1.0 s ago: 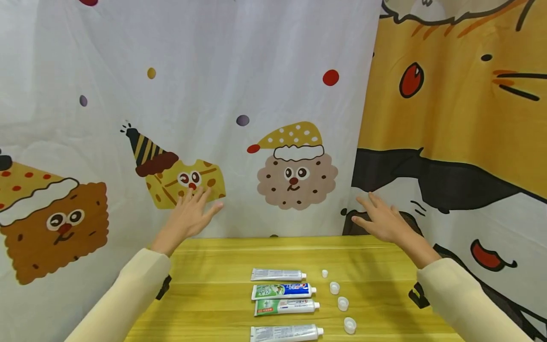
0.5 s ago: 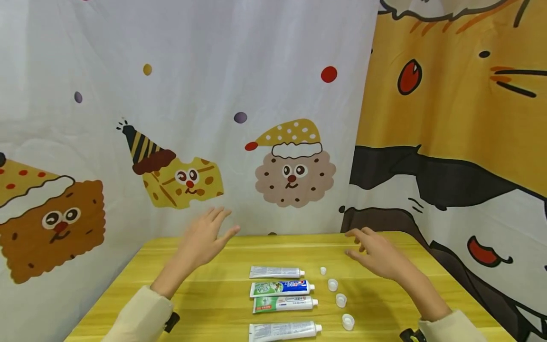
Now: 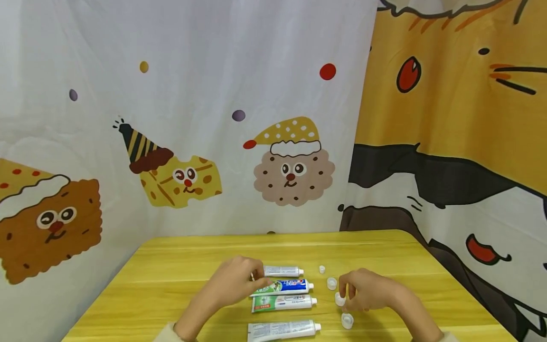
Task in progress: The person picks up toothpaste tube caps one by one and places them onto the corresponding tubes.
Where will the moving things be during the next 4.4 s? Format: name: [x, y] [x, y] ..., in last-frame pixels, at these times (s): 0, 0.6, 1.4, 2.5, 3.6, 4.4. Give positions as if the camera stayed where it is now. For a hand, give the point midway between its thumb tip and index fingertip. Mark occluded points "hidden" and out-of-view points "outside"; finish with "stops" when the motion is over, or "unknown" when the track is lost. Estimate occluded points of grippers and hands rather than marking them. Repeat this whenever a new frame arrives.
white toothpaste tube: [284, 331] [287, 329] [287, 328] [290, 310] stops
white toothpaste cap: [347, 320] [346, 319] [343, 321] [323, 281] [318, 292] [318, 293]
left hand: [269, 286] [293, 329] [289, 338] [292, 318] [301, 313] [303, 316]
right hand: [345, 307] [347, 324] [346, 325] [321, 284] [316, 294] [315, 300]

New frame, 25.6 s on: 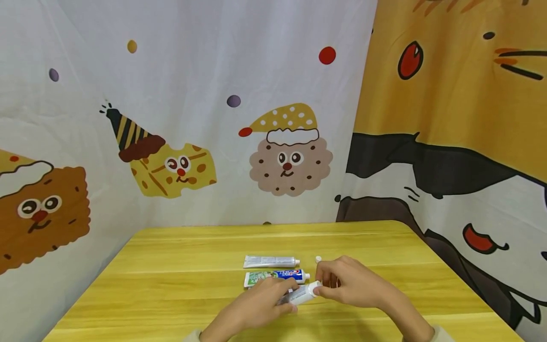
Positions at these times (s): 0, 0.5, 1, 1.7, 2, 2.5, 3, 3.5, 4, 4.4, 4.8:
right hand: [317, 292] [316, 293] [316, 295] [315, 293] [315, 293] [315, 295] [315, 305] [315, 298] [316, 293] [316, 292] [317, 283]

